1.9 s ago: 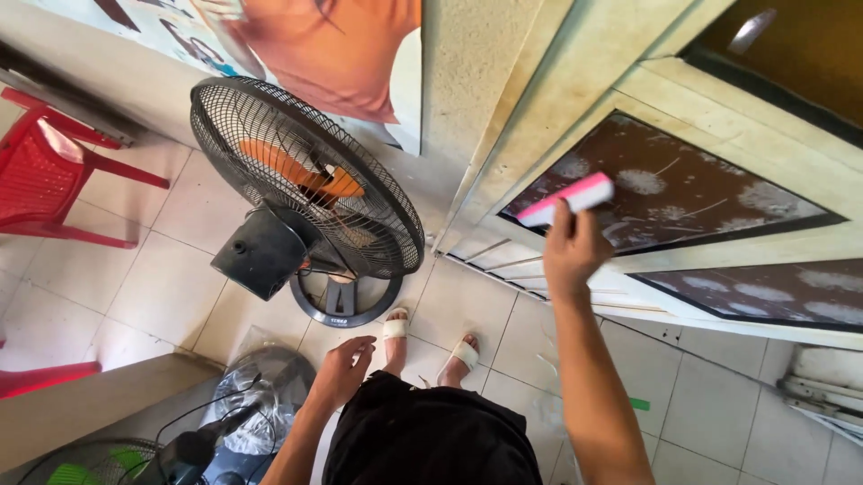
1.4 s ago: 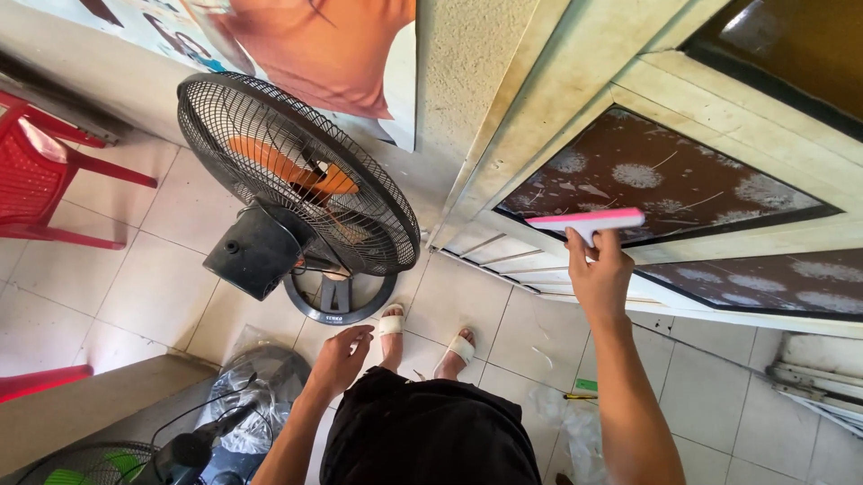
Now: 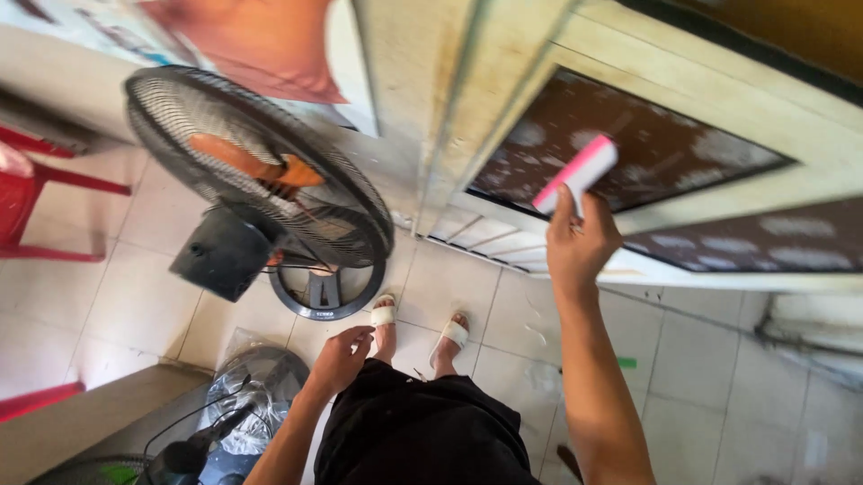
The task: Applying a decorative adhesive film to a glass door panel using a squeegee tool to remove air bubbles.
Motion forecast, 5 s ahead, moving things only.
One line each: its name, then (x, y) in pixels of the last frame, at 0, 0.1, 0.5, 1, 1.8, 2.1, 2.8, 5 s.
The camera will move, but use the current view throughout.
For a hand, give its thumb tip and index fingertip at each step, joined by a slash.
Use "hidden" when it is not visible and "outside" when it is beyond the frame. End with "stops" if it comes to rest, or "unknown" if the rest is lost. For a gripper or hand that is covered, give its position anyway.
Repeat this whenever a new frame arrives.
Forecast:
pink and white squeegee: (577, 175) (572, 166) (562, 162) (566, 167) (570, 175) (510, 159) (538, 165) (574, 182)
right hand: (563, 184)/(571, 193) (565, 182)/(572, 191) (553, 177)/(560, 184) (551, 176)/(552, 190) (556, 185)/(562, 193) (506, 170)/(515, 177) (532, 184)/(538, 189) (558, 187)/(555, 206)

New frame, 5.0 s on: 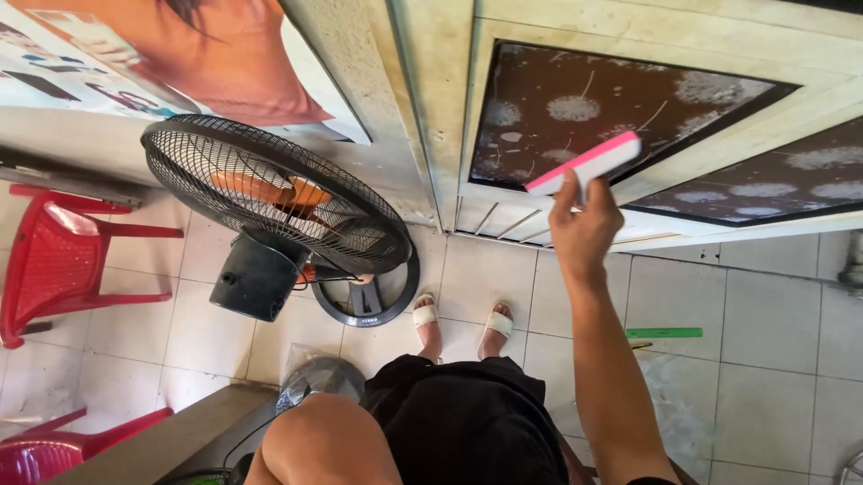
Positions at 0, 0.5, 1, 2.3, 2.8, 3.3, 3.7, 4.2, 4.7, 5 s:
pink and white squeegee: (585, 164) (608, 169) (638, 193) (620, 172) (615, 174) (607, 164) (537, 151) (541, 157) (550, 153) (539, 148)
right hand: (569, 173)/(568, 192) (592, 174)/(589, 200) (615, 199)/(614, 228) (605, 186)/(615, 215) (597, 188)/(608, 217) (589, 178)/(599, 196) (522, 169)/(532, 185) (525, 172)/(539, 187) (530, 162)/(540, 186) (522, 157)/(533, 178)

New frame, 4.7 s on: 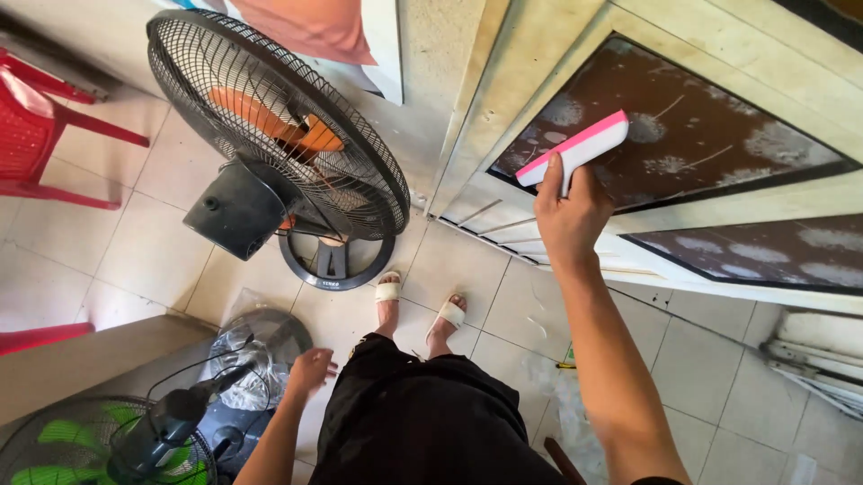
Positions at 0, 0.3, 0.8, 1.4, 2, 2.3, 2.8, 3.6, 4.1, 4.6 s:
pink and white squeegee: (574, 151) (566, 143) (567, 148) (565, 143) (562, 144) (546, 142) (671, 211) (677, 237) (771, 241) (759, 224)
left hand: (329, 354)/(331, 354) (329, 365)/(327, 366) (329, 365)/(333, 368) (328, 341)/(335, 345) (317, 339)/(319, 342) (325, 338)/(326, 341) (330, 330)/(334, 334) (330, 293)/(333, 296) (652, 206)/(656, 178) (794, 183)/(759, 191)
right hand: (553, 154)/(554, 181) (548, 147)/(550, 171) (547, 154)/(548, 174) (546, 155)/(552, 177) (540, 149)/(540, 172) (526, 149)/(529, 179) (643, 209)/(639, 242) (676, 232)/(694, 225) (786, 257)/(771, 250) (737, 244)/(715, 219)

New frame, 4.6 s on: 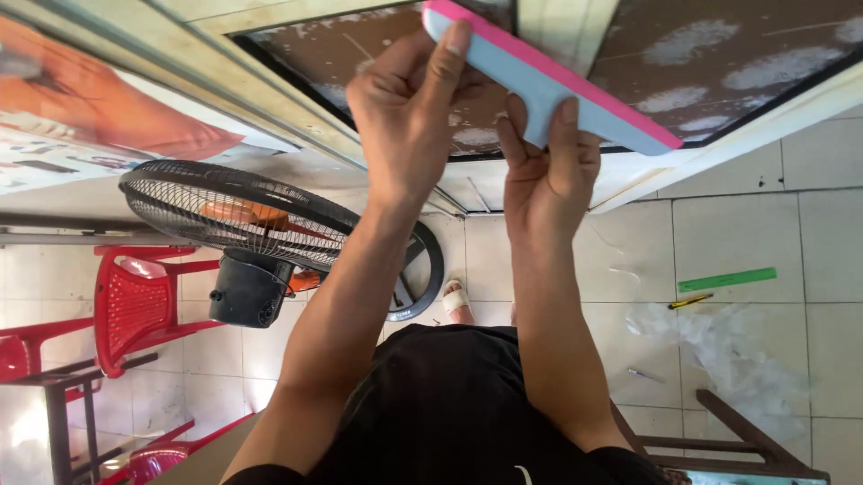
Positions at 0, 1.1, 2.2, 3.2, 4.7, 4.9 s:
pink and white squeegee: (543, 84) (504, 113) (637, 186) (410, 163) (502, 85) (474, 91)
left hand: (462, 40)/(477, 60) (460, 63)/(474, 89) (380, 85)/(422, 36) (400, 226)/(414, 265) (505, 89)/(478, 123) (487, 99)/(465, 134)
right hand: (569, 111)/(553, 96) (531, 154)/(523, 134) (651, 215)/(647, 188) (397, 167)/(393, 128) (517, 154)/(503, 167) (497, 163)/(488, 174)

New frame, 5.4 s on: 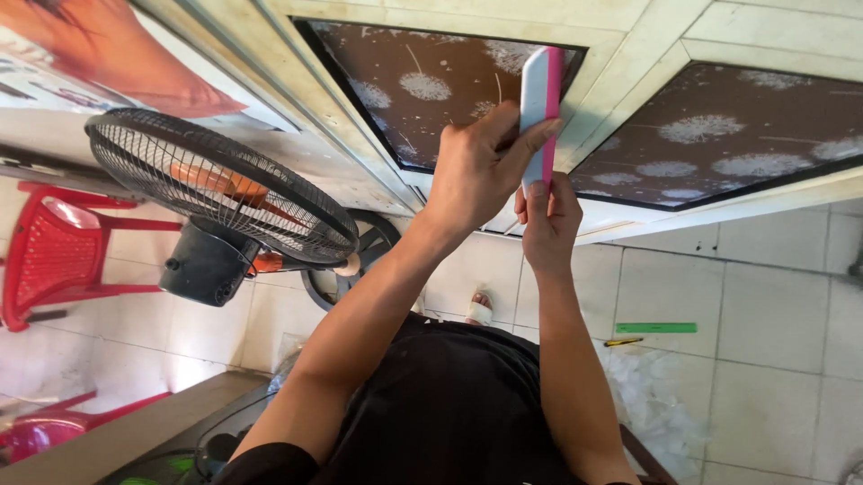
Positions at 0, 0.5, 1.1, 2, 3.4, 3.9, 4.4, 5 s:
pink and white squeegee: (541, 115) (508, 116) (489, 130) (528, 145) (519, 169) (517, 193) (506, 223) (462, 224)
left hand: (551, 128)/(516, 154) (522, 128)/(492, 159) (506, 139)/(476, 165) (532, 168)/(507, 185) (525, 189)/(505, 201) (523, 204)/(504, 218) (515, 228)/(499, 240) (436, 253)/(445, 259)
right hand: (536, 183)/(520, 192) (518, 186)/(501, 192) (497, 194)/(483, 199) (516, 202)/(494, 220) (511, 226)/(489, 247) (516, 240)/(491, 255) (505, 268)/(489, 291) (474, 258)/(472, 244)

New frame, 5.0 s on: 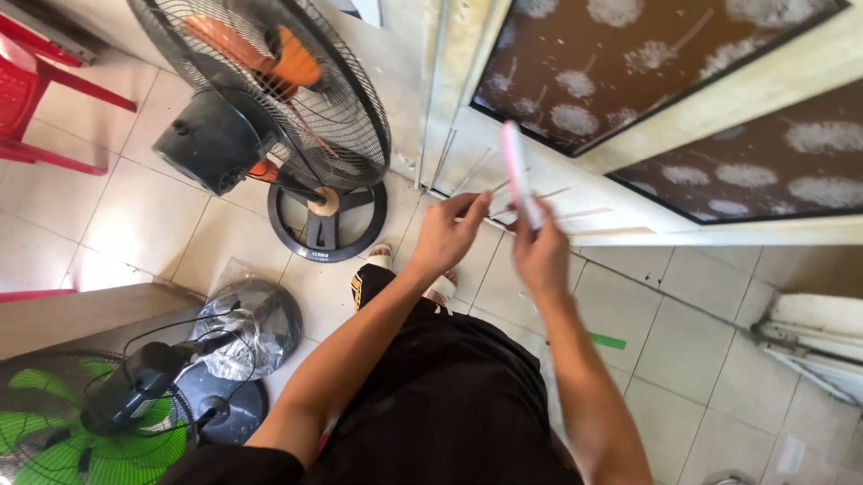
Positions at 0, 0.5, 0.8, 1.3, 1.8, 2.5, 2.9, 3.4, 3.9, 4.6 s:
pink and white squeegee: (520, 176) (543, 64) (506, 128) (505, 134) (606, 66) (605, 34) (596, 31) (573, 19) (648, 91) (626, 106)
left hand: (489, 197)/(488, 208) (360, 271)/(359, 272) (330, 282)/(330, 285) (328, 282)/(328, 285) (305, 312)/(308, 316) (292, 307)/(293, 311) (281, 295)/(286, 303) (276, 291)/(283, 299) (284, 300)/(289, 309) (289, 298)/(296, 307)
right hand: (522, 213)/(523, 199) (540, 105)/(542, 99) (509, 151)/(509, 150) (522, 158)/(528, 156) (597, 106)/(607, 102) (587, 68)/(630, 29) (569, 79)/(613, 50) (554, 58)/(590, 28) (618, 99)/(638, 110) (589, 114)/(598, 134)

